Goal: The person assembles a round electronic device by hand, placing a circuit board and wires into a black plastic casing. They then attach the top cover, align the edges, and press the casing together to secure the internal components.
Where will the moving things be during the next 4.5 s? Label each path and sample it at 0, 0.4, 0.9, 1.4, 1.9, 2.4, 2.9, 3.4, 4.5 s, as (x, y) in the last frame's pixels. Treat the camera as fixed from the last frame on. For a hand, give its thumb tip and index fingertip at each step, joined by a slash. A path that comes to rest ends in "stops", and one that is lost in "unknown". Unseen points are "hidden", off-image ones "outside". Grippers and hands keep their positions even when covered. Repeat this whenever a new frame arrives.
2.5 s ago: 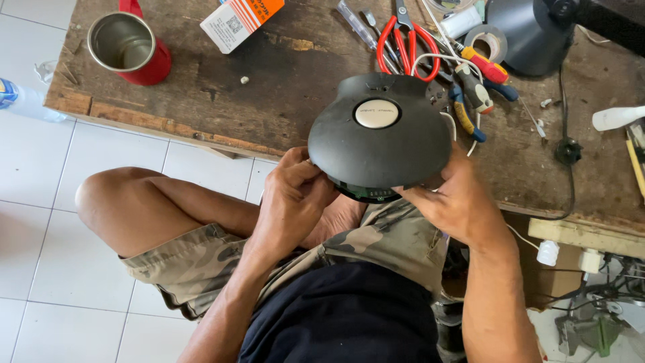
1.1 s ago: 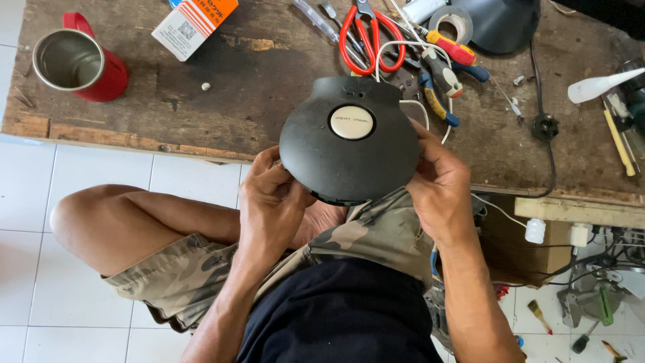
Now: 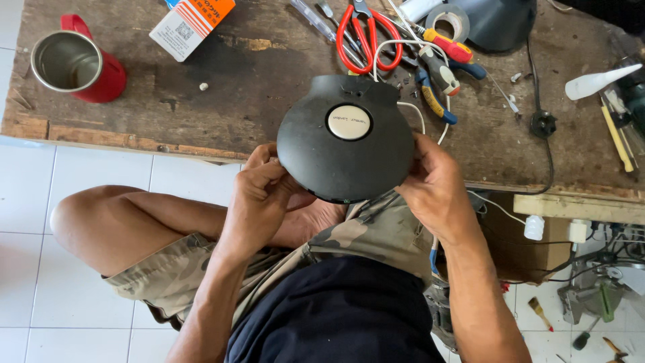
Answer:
left hand: (308, 173)/(311, 179) (297, 173)/(305, 178) (287, 169)/(295, 168) (292, 170)/(301, 156) (285, 166)/(294, 154) (288, 163)/(296, 151) (285, 163)/(296, 153) (288, 167)/(300, 152) (288, 161)/(291, 135)
right hand: (372, 171)/(382, 144) (383, 157)/(382, 142) (369, 161)/(381, 133) (376, 161)/(388, 146) (374, 164)/(387, 153) (367, 163)/(382, 148) (379, 160)/(389, 144) (386, 166)/(392, 143) (376, 165)/(379, 163)

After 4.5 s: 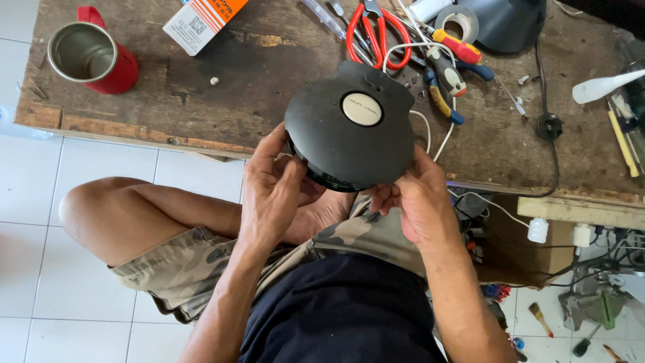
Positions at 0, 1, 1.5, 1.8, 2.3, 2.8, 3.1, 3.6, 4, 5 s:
round black electronic device with silver button: (350, 128) (345, 129) (345, 128) (346, 129) (345, 128) (344, 127) (336, 126) stops
left hand: (297, 156)/(300, 131) (320, 170)/(305, 131) (315, 160)/(298, 114) (316, 164)/(311, 125) (317, 166)/(295, 110) (312, 163)/(285, 107) (303, 163)/(286, 109) (312, 168)/(284, 106) (308, 176)/(283, 109) (311, 178)/(277, 102)
right hand: (383, 163)/(386, 161) (376, 163)/(382, 162) (391, 185)/(423, 124) (356, 198)/(383, 100) (357, 198)/(377, 96) (370, 178)/(391, 82) (351, 191)/(374, 91) (349, 190)/(362, 109) (351, 189)/(349, 123) (356, 190)/(345, 112)

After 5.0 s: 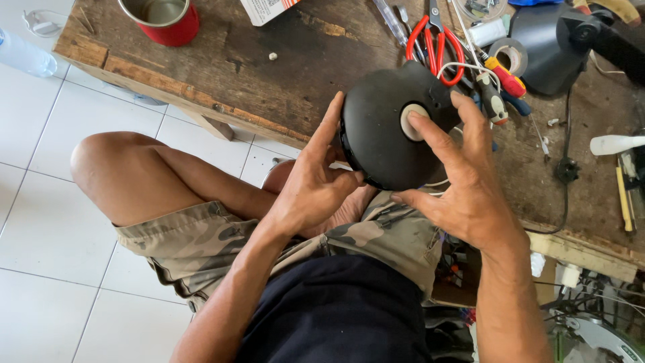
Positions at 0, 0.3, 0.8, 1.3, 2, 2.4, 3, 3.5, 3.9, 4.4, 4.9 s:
round black electronic device with silver button: (397, 128) (393, 125) (392, 122) (398, 109) (399, 108) (403, 107) (398, 109) (398, 110) (399, 109) (396, 106) (399, 95)
left hand: (358, 175)/(340, 93) (368, 149)/(339, 88) (364, 138)/(336, 86) (352, 105)/(339, 70) (363, 133)/(341, 80) (364, 128)/(353, 90) (355, 141)/(348, 99) (365, 131)/(345, 106) (366, 124)/(345, 102) (367, 123)/(346, 100) (372, 103)/(356, 85)
right hand: (394, 195)/(412, 117) (392, 192)/(406, 113) (394, 190)/(436, 94) (412, 165)/(459, 74) (410, 163)/(460, 74) (413, 164)/(469, 77) (414, 166)/(474, 72) (417, 169)/(480, 76) (413, 166)/(482, 71) (412, 159)/(479, 69) (428, 145)/(462, 93)

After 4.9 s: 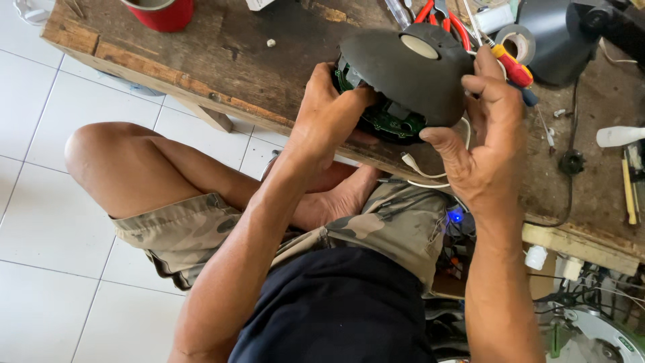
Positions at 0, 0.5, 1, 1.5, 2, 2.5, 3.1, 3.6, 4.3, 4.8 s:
round black electronic device with silver button: (401, 83) (400, 73) (390, 66) (394, 76) (385, 84) (384, 84) (387, 71) (380, 75) (370, 84) (370, 82)
left hand: (373, 91)/(356, 73) (374, 82)/(363, 70) (364, 80)/(365, 66) (359, 85)/(365, 74) (357, 101)/(352, 73) (341, 106)/(348, 86) (329, 58)/(331, 65) (318, 79)/(322, 73) (356, 113)/(337, 86) (341, 106)/(332, 80)
right hand: (431, 135)/(467, 80) (448, 100)/(453, 103) (434, 110)/(437, 84) (396, 145)/(448, 115) (386, 146)/(397, 132) (377, 142)/(385, 122) (372, 139)/(384, 113) (367, 143)/(381, 115) (361, 138)/(379, 104) (353, 141)/(383, 106)

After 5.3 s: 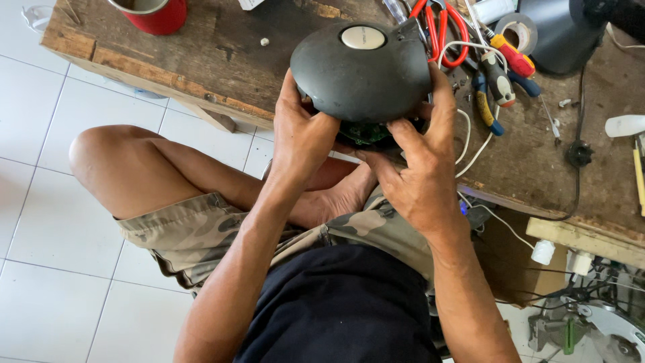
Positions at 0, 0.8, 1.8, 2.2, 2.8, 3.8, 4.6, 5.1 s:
round black electronic device with silver button: (362, 82) (356, 77) (359, 79) (359, 80) (365, 82) (372, 90) (374, 102) (379, 111)
left hand: (330, 103)/(328, 78) (327, 95)/(329, 68) (323, 98)/(326, 85) (319, 103)/(332, 69) (320, 95)/(337, 64) (313, 111)/(342, 38) (332, 131)/(320, 55) (342, 164)/(335, 80)
right hand: (360, 138)/(380, 128) (376, 136)/(372, 123) (400, 148)/(421, 123) (427, 112)/(452, 44) (402, 123)/(423, 41) (419, 102)/(420, 31) (381, 188)/(398, 53) (363, 193)/(367, 65)

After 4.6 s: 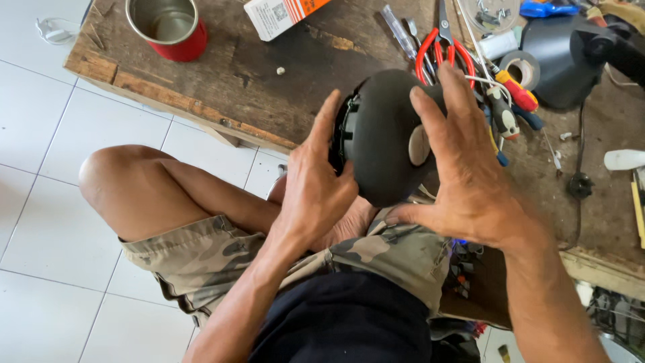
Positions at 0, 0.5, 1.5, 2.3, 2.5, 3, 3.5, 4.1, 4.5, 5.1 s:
round black electronic device with silver button: (388, 136) (392, 145) (389, 142) (381, 132) (377, 131) (383, 141) (380, 144) (388, 145) (395, 154) (399, 152)
left hand: (345, 161)/(337, 89) (353, 193)/(351, 114) (354, 178)/(348, 113) (344, 164)/(349, 110) (338, 160)/(329, 93) (320, 154)/(331, 99) (314, 149)/(341, 92) (309, 158)/(340, 110) (320, 162)/(350, 122) (334, 159)/(354, 119)
right hand: (390, 217)/(415, 95) (373, 222)/(384, 104) (371, 220)/(385, 96) (368, 214)/(352, 82) (362, 212)/(352, 84) (464, 140)/(455, 130) (443, 148)/(440, 126) (463, 176)/(446, 134) (414, 186)/(448, 142) (419, 182)/(452, 143)

